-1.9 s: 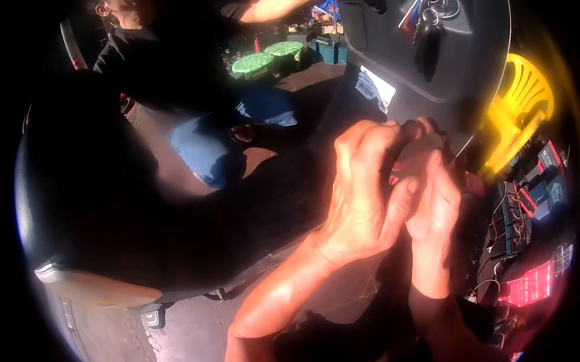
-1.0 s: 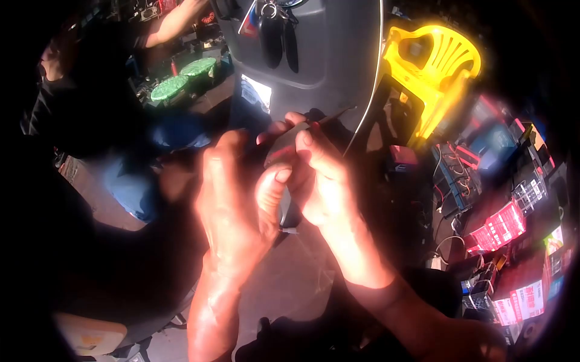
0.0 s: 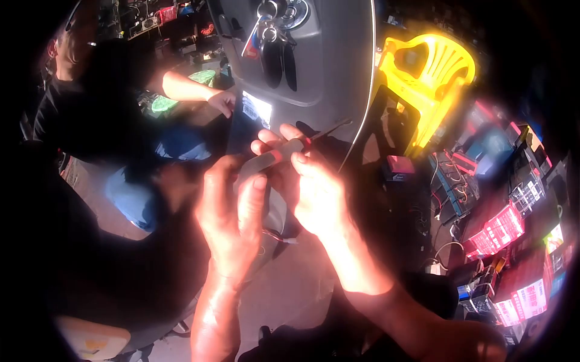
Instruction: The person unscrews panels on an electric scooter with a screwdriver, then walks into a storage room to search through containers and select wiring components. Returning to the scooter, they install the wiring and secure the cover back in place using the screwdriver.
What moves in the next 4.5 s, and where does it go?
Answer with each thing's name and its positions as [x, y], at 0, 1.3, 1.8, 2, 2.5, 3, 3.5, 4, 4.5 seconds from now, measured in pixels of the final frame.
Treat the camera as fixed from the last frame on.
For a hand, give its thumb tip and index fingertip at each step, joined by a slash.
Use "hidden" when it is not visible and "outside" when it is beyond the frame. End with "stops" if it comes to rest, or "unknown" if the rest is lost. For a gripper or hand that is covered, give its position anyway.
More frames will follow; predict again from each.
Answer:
red and gray screwdriver: [288, 150] hidden [288, 159] [289, 158] [287, 173] [282, 170] [258, 244] [188, 300] [239, 278]
left hand: [266, 182]/[245, 161] [276, 181]/[248, 155] [269, 195]/[237, 163] [278, 200]/[231, 161] [284, 204]/[245, 170] [268, 204]/[241, 182] [226, 279]/[208, 256] [185, 333]/[168, 323] [219, 307]/[207, 300]
right hand: [305, 144]/[284, 131] [316, 136]/[281, 142] [295, 146]/[282, 144] [300, 149]/[282, 140] [306, 148]/[291, 138] [329, 146]/[299, 145] [346, 177]/[329, 178] [225, 257]/[231, 253] [272, 253]/[268, 250]

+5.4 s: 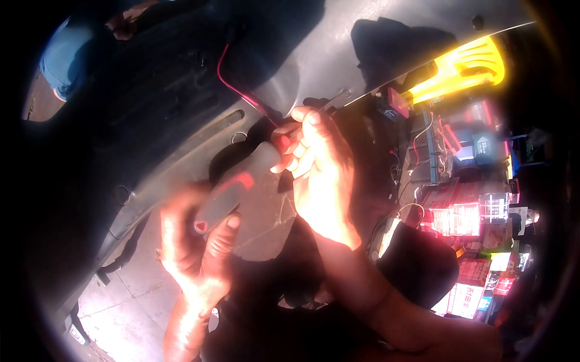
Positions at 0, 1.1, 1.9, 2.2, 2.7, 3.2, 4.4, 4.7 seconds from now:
red and gray screwdriver: [267, 158] [279, 136] [292, 138] [296, 144] [301, 138] [290, 135] [276, 134] [288, 144]
left hand: [235, 218]/[203, 187] [193, 168]/[192, 158] [236, 227]/[196, 180] [270, 245]/[202, 194] [249, 237]/[192, 180] [228, 224]/[171, 169] [213, 215]/[163, 169] [229, 229]/[156, 160]
right hand: [319, 116]/[295, 113] [272, 148]/[250, 117] [271, 142]/[248, 134] [278, 153]/[252, 141] [288, 150]/[260, 139] [280, 148]/[266, 127] [285, 141]/[250, 109] [287, 147]/[251, 114]

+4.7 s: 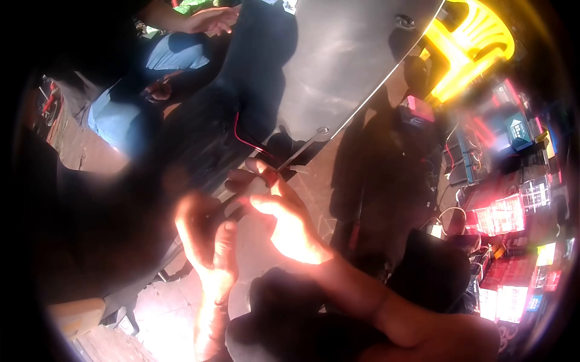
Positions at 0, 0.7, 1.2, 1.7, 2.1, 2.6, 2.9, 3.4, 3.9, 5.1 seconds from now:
red and gray screwdriver: [263, 181] [260, 183] [247, 189] [261, 183] [264, 182] [266, 186] [270, 189] [272, 187] [265, 191] [199, 224]
left hand: [228, 222]/[200, 195] [228, 223]/[220, 205] [214, 233]/[208, 215] [234, 227]/[223, 208] [236, 226]/[225, 208] [246, 231]/[230, 214] [251, 239]/[245, 225] [238, 236]/[232, 209] [230, 239]/[227, 218] [172, 260]/[179, 241]
right hand: [256, 183]/[249, 165] [312, 158]/[298, 173] [331, 144]/[329, 142] [314, 144]/[309, 145] [314, 145]/[312, 143] [314, 148]/[307, 146] [318, 152]/[307, 148] [316, 150]/[303, 150] [328, 144]/[325, 139] outside

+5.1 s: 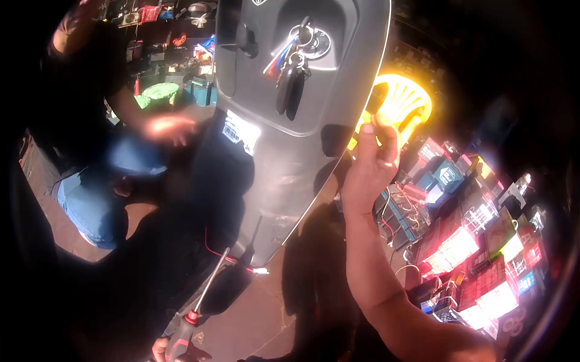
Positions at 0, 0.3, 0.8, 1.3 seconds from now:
red and gray screwdriver: [192, 317] [210, 270] [229, 25] [55, 245]
left hand: [175, 345]/[175, 331] [170, 314]/[168, 298] [104, 18]/[101, 59] unknown
right hand: [367, 126]/[374, 116] outside outside outside

